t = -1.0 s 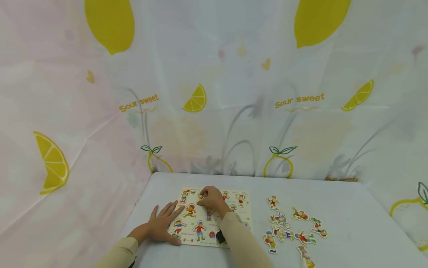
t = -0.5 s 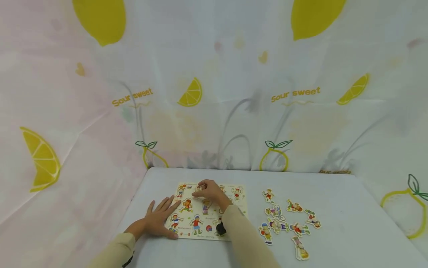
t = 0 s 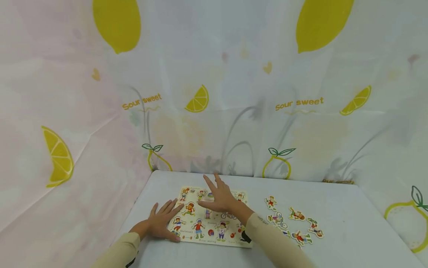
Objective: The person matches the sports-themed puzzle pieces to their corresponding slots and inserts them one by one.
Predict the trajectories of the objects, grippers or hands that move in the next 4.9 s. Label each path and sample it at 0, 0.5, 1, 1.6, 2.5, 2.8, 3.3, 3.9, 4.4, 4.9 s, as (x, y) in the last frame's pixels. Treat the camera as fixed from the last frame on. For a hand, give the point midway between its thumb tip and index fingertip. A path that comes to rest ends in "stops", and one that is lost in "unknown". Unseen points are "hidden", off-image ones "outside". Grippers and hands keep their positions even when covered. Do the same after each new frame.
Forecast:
right hand: (198, 189) (211, 197) (235, 203) (254, 210) (268, 210) (267, 203) (268, 203) (269, 204) (269, 200) (264, 196)

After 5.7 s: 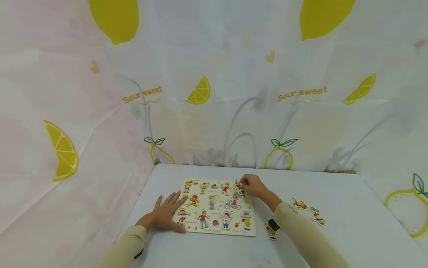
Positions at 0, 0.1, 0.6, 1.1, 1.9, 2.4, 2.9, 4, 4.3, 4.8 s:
soccer player puzzle piece: (239, 187) (236, 187) (225, 188) stops
right hand: (237, 186) (233, 186) (223, 187) (222, 187) (220, 189) (220, 189) (220, 187) (242, 187) (253, 190) (275, 198)

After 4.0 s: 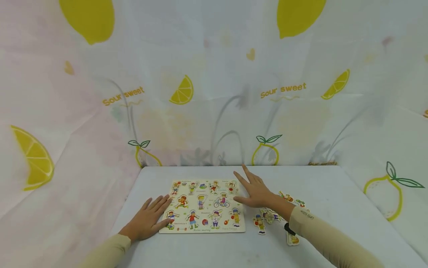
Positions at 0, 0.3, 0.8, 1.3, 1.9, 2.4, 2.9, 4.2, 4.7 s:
puzzle piece of a runner in orange: (287, 197) (286, 197) (286, 198) (285, 198) (285, 197) (281, 193) (267, 186) (215, 194) (186, 200)
right hand: (230, 186) (241, 188) (263, 194) (279, 199) (281, 199) (278, 194) (264, 184) (210, 195) (184, 200)

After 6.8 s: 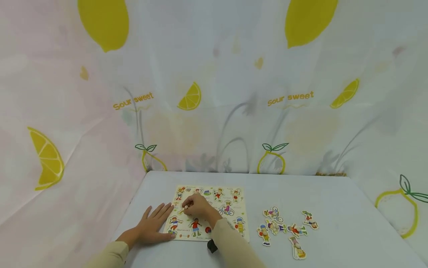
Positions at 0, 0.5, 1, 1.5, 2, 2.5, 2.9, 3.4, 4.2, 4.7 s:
boxer puzzle piece with a blue helmet: (264, 234) (264, 234) (264, 234) (264, 234) (264, 234) (264, 234) (264, 234) (263, 233) (265, 233) (259, 199)
right hand: (179, 211) (177, 207) (174, 198) (184, 207) (208, 213) (236, 211) (247, 223) (253, 233) (257, 235) (254, 199)

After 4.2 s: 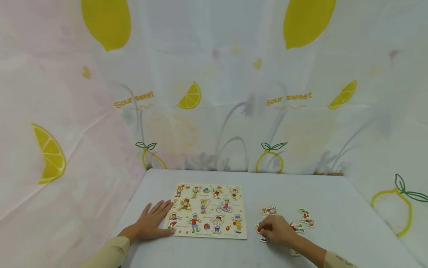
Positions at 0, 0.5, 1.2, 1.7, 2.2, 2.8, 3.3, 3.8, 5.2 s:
boxer puzzle piece with a blue helmet: (262, 230) (257, 196) (251, 193) (241, 194) (238, 196) (234, 210) (242, 204) (248, 204) (238, 223)
right hand: (255, 232) (252, 197) (245, 194) (237, 192) (233, 197) (230, 209) (237, 205) (245, 202) (232, 225)

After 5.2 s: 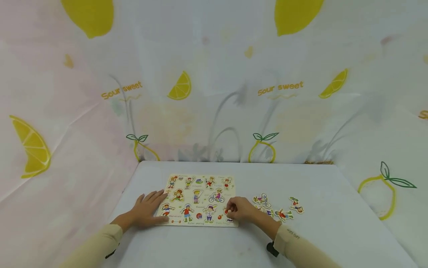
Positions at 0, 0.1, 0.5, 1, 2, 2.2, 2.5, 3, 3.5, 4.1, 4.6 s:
puzzle piece of a skater in a red shirt: (284, 215) (284, 215) (284, 215) (284, 215) (284, 215) (284, 215) (284, 215) (284, 215) (285, 216) (284, 211) (267, 187)
right hand: (224, 215) (224, 216) (224, 216) (224, 217) (246, 217) (251, 217) (260, 214) (273, 216) (281, 219) (281, 214) (264, 189)

